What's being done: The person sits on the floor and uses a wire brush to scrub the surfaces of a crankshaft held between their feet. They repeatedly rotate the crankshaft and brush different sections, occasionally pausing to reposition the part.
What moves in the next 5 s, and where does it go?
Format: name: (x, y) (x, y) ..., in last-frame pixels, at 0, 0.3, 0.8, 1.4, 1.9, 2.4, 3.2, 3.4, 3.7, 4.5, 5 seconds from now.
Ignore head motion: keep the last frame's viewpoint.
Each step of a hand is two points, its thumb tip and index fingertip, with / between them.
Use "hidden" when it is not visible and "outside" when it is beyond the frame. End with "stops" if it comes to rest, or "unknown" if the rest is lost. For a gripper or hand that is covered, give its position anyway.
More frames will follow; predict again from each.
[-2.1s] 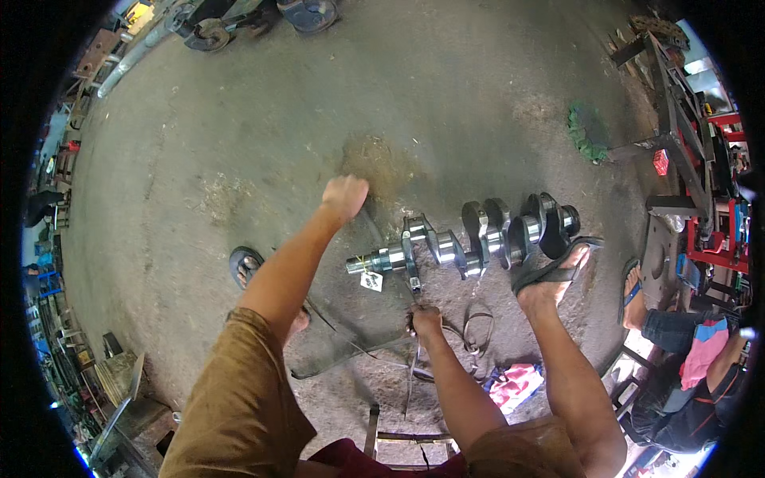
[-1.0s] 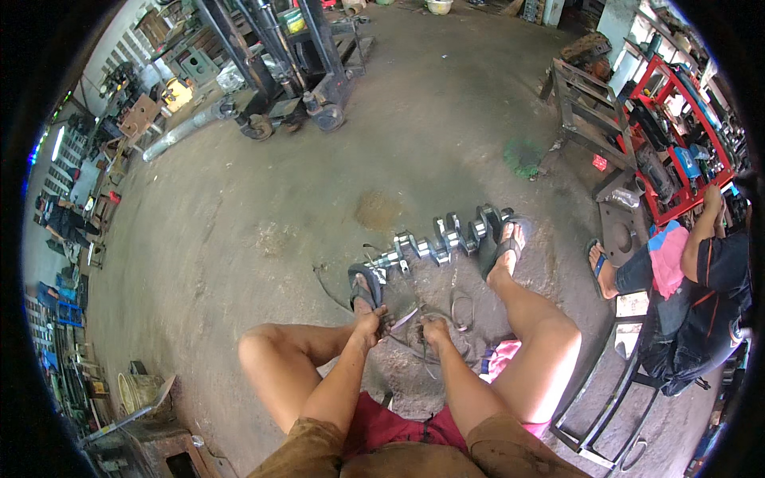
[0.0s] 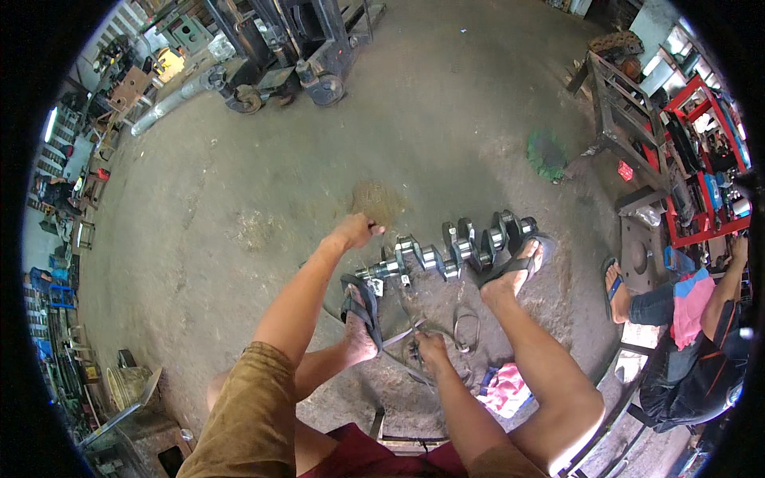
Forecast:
long gray polishing strap: (390, 269) (399, 260) (394, 295) (393, 300) (389, 296) (388, 299) (398, 295) (403, 291) (403, 298) (409, 307) (406, 294)
left hand: (380, 233)/(373, 230) (377, 218)/(372, 217) (395, 336)/(383, 335) (388, 346)/(374, 345) (379, 349)/(374, 345) (382, 356)/(376, 346) (379, 283)/(376, 278) (406, 302)/(400, 302) (420, 352)/(415, 357) (408, 243)/(399, 248) (417, 310)/(409, 322)
right hand: (414, 333)/(415, 337) (419, 333)/(421, 337) (405, 323)/(399, 326) (417, 334)/(411, 338) (418, 339)/(425, 342) (408, 341)/(413, 341) (410, 339)/(408, 343) (406, 325)/(400, 329) (414, 325)/(405, 331) (419, 336)/(412, 351) (423, 357)/(418, 357)

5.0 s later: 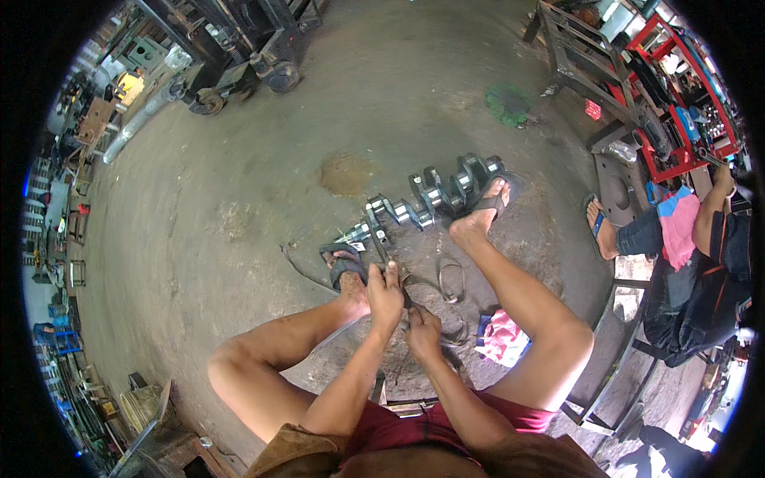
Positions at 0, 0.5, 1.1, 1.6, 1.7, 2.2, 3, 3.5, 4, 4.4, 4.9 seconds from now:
long gray polishing strap: (381, 249) (391, 272) (378, 250) (397, 284) (390, 268) (380, 254) (382, 251) (382, 256) (385, 251) (387, 256) (384, 250)
left hand: (393, 262)/(388, 275) (355, 196)/(354, 210) (395, 271)/(388, 282) (374, 224)/(367, 235) (356, 188)/(352, 203) (402, 276)/(391, 284) (394, 260)/(393, 264) (399, 258)/(397, 252) (404, 258)/(402, 260) (401, 263)/(401, 271) (397, 265)/(397, 272)
right hand: (409, 310)/(405, 312) (429, 360)/(428, 359) (405, 307)/(399, 309) (430, 367)/(428, 361) (425, 353)/(423, 348) (399, 316)/(399, 315) (410, 331)/(410, 330) (406, 334)/(409, 334) (427, 295)/(429, 308) (423, 321)/(428, 331) (414, 324)/(411, 328)

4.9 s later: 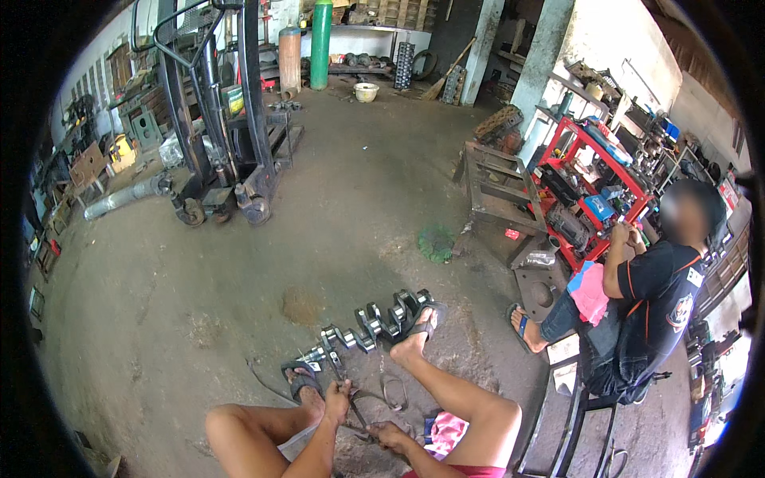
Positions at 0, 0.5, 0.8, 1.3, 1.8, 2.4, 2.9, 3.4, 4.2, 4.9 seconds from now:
long gray polishing strap: (336, 368) (349, 405) (337, 370) (332, 363) (345, 388) (329, 366) (350, 396) (327, 364) (345, 388) (330, 366)
left hand: (348, 380)/(348, 386) (337, 361)/(332, 367) (316, 337)/(318, 343) (339, 376)/(341, 388) (329, 356)/(327, 366) (347, 381)/(345, 392) (332, 359)/(332, 368) (339, 372)/(336, 386) (322, 334)/(321, 347) (341, 369)/(338, 380)
right hand: (366, 428)/(364, 433) (364, 432)/(364, 437) (345, 392)/(342, 398) (356, 411)/(350, 417) (379, 441)/(375, 448) (358, 402)/(346, 405) (378, 440)/(374, 442) (350, 400)/(345, 405) (384, 450)/(381, 453) (365, 422)/(362, 421)

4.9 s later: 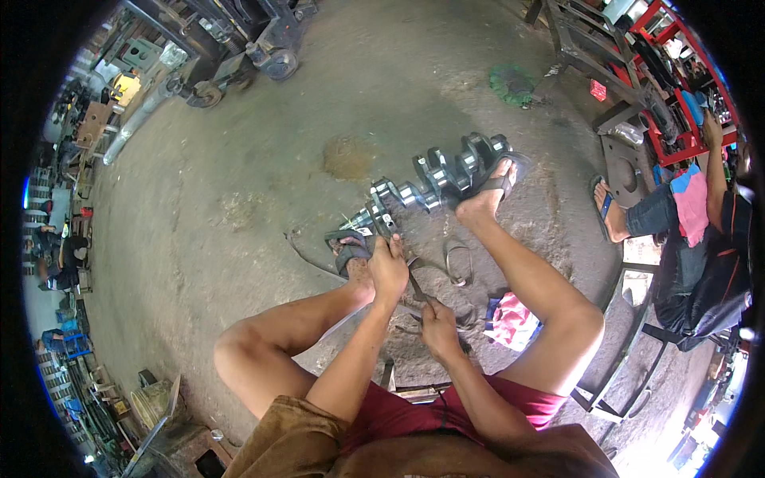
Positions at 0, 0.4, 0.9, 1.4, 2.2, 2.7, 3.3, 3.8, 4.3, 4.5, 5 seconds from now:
long gray polishing strap: (381, 229) (402, 253) (384, 226) (405, 256) (385, 221) (394, 237) (379, 225) (390, 238) (381, 228) (401, 254) (383, 230)
left hand: (395, 234)/(391, 248) (370, 187)/(372, 200) (402, 245)/(400, 264) (378, 192)/(381, 208) (406, 235)/(404, 246) (360, 180)/(359, 198) (395, 240)/(391, 249) (379, 225)/(376, 245) (394, 237)/(390, 251) (375, 200)/(373, 213) (406, 253)/(397, 268)
right hand: (422, 301)/(418, 298) (447, 349)/(445, 345) (410, 276)/(406, 277) (451, 339)/(445, 342) (428, 302)/(426, 298) (413, 282)/(414, 284) (424, 313)/(424, 307) (403, 270)/(401, 272) (424, 310)/(424, 304) (442, 339)/(439, 338) (410, 276)/(406, 276)

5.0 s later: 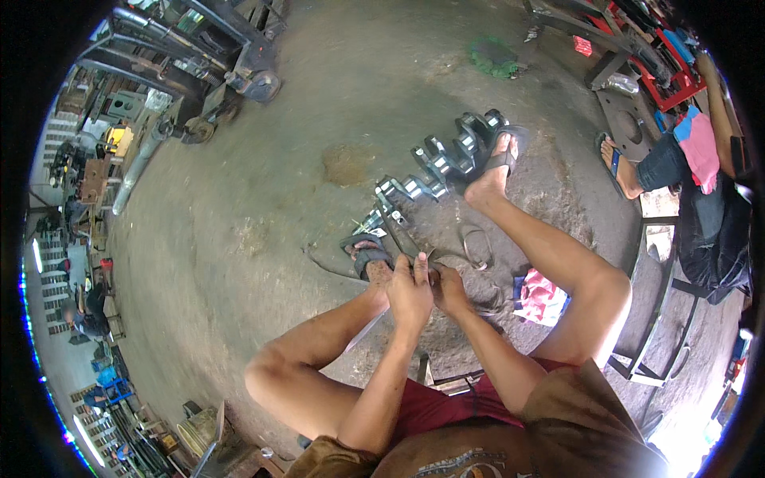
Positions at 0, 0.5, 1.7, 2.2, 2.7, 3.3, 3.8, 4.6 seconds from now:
steel crankshaft: (428, 173) (428, 173) (428, 173) (434, 177) (439, 183) (459, 244) (446, 217) (421, 178)
long gray polishing strap: (393, 233) (424, 259) (398, 230) (394, 231) (387, 228) (389, 262) (372, 230) (382, 222)
left hand: (418, 253)/(413, 269) (400, 216)/(398, 230) (403, 245)/(410, 252) (409, 267)/(414, 280) (414, 269)/(419, 285) (393, 281)/(402, 300) (389, 241)/(400, 259) (409, 252)/(416, 266)
right hand: (429, 273)/(426, 273) (472, 322)/(472, 315) (426, 287)/(428, 288) (509, 170)/(529, 160) (505, 167)/(518, 164) (532, 240)/(546, 241) (524, 183)/(540, 182) (464, 115)/(470, 109)

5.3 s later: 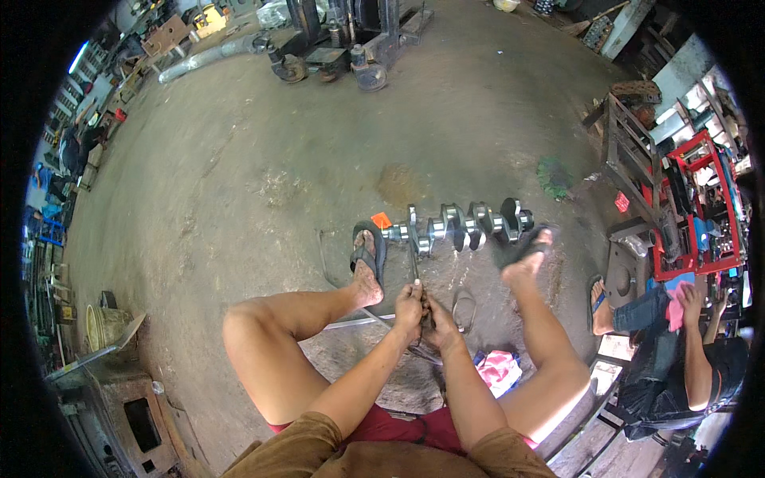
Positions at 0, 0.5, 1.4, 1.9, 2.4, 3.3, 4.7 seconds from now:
long gray polishing strap: (414, 259) (421, 275) (415, 256) (420, 277) (413, 261) (417, 281) (414, 280)
left hand: (418, 280)/(422, 290) (423, 230)/(415, 231) (425, 275)/(417, 290) (412, 201)/(407, 216) (430, 289)/(419, 305) (413, 193)/(405, 209) (418, 242)/(405, 256)
right hand: (430, 293)/(419, 299) (428, 321)/(421, 327) (431, 326)/(424, 330) (436, 375)/(431, 381) (416, 302)/(407, 305) (431, 371)/(429, 368) (412, 301)/(410, 305)

